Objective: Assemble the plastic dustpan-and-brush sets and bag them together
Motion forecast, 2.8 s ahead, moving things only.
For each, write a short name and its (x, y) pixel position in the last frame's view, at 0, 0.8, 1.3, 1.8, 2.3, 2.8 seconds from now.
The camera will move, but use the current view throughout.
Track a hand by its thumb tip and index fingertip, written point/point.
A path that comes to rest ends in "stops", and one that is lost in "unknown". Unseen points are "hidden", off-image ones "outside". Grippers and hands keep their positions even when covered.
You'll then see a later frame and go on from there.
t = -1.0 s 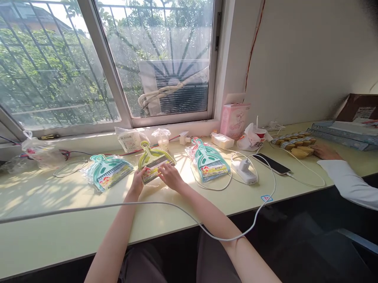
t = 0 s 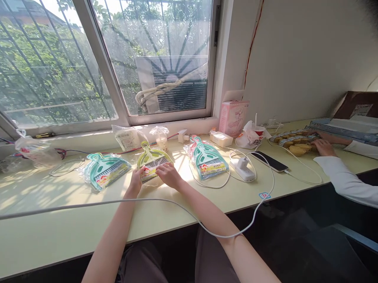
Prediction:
left hand: (148, 166)/(145, 167) (147, 166)/(144, 167) (146, 165)/(143, 167) (140, 163)/(142, 166) (140, 164)/(142, 164) (144, 166)/(145, 162)
right hand: (158, 172)/(157, 174) (159, 172)/(156, 175) (159, 173)/(156, 175) (156, 177)/(155, 177) (160, 168)/(162, 168) (166, 165)/(167, 165)

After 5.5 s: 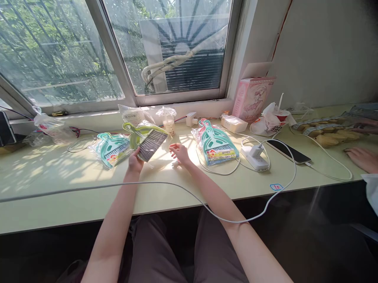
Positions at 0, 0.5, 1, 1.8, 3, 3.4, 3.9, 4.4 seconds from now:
lime green dustpan: (146, 138) (157, 141) (157, 141) (157, 144) (156, 147) (158, 146) stops
lime green hand brush: (149, 141) (158, 144) (159, 144) (159, 146) stops
clear plastic bag: (145, 137) (155, 139) (155, 138) (151, 136) (141, 128) (137, 128) (136, 132) (136, 131)
left hand: (140, 146)/(141, 143) (148, 147)/(148, 141) (148, 147)/(148, 141) (144, 144)/(150, 142) (131, 144)/(136, 142) (126, 144)/(130, 143) stops

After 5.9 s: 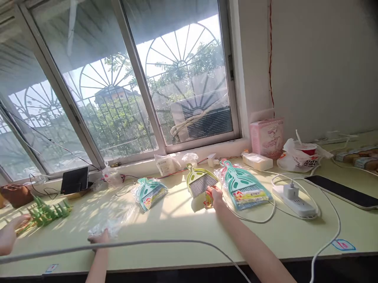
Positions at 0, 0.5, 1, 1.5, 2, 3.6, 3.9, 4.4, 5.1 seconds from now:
lime green dustpan: hidden (183, 184) (180, 183) (190, 184) (194, 183) (174, 212) (176, 213) (158, 197) (176, 204)
lime green hand brush: hidden (185, 184) (182, 182) (191, 183) (196, 182) (207, 214) (206, 212) (202, 207) (188, 205)

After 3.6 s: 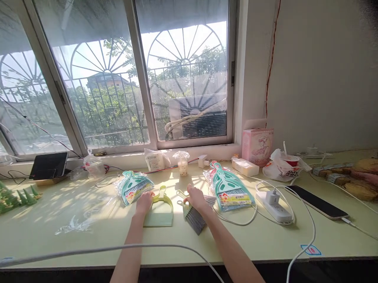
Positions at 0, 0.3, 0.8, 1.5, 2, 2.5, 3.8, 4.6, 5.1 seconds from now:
lime green dustpan: (159, 211) (161, 212) (144, 194) (162, 203) (176, 204) (177, 207) (163, 189) (169, 188) (176, 188)
lime green hand brush: (193, 215) (192, 213) (189, 207) (175, 204) (177, 202) (177, 206) (165, 190) (172, 189) (177, 188)
yellow printed label card: (210, 200) hidden hidden hidden hidden hidden (191, 197) (184, 187) (178, 191)
left hand: (151, 195)/(155, 196) (158, 196)/(158, 197) (144, 183)/(146, 183) (163, 186)/(163, 183) (174, 197)/(175, 184) (175, 194)/(177, 187) (160, 190)/(155, 186) (167, 188)/(162, 182) (176, 192)/(173, 183)
right hand: (187, 200)/(188, 191) (194, 192)/(192, 190) (187, 192)/(186, 191) (177, 188)/(180, 188) (182, 188)/(183, 181) (181, 190)/(180, 191) (189, 194)/(187, 186) (181, 187)/(180, 188) (181, 193)/(186, 190)

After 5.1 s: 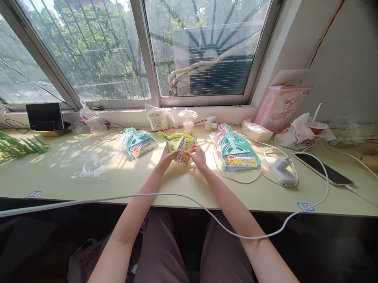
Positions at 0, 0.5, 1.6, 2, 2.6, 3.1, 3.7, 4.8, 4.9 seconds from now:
lime green dustpan: (180, 147) (182, 147) (181, 150) (180, 152) (185, 145) (188, 146) (185, 147) (198, 135) (198, 134)
lime green hand brush: (181, 147) (183, 148) (182, 150) (181, 153) (186, 145) (189, 147) (186, 147) (198, 135) (198, 134)
yellow printed label card: (182, 150) (185, 153) (186, 153) (185, 156) (190, 148) (193, 149) (187, 150) (201, 142) (201, 141)
clear plastic bag: (90, 171) (90, 171) (83, 172) (80, 173) (102, 140) (157, 142) (168, 139) (183, 128) (184, 126)

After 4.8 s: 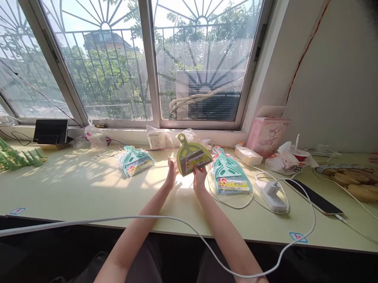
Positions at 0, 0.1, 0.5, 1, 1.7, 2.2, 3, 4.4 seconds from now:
clear plastic bag: (179, 149) (179, 148) (183, 148) (190, 148) (190, 152) (196, 154) (194, 157) (189, 155)
left hand: (171, 157)/(170, 153) (184, 161)/(166, 153) (185, 162)/(180, 158) (192, 167)/(188, 164) (189, 167)/(183, 159) (197, 175)/(197, 167) (194, 169)/(193, 166) (190, 169)/(187, 167)
right hand: (194, 164)/(197, 161) (194, 164)/(197, 161) (193, 164)/(196, 161) (199, 163)/(203, 160) (201, 160)/(198, 160) (203, 161)/(202, 161) (203, 163)/(201, 163) (192, 167)/(194, 165)

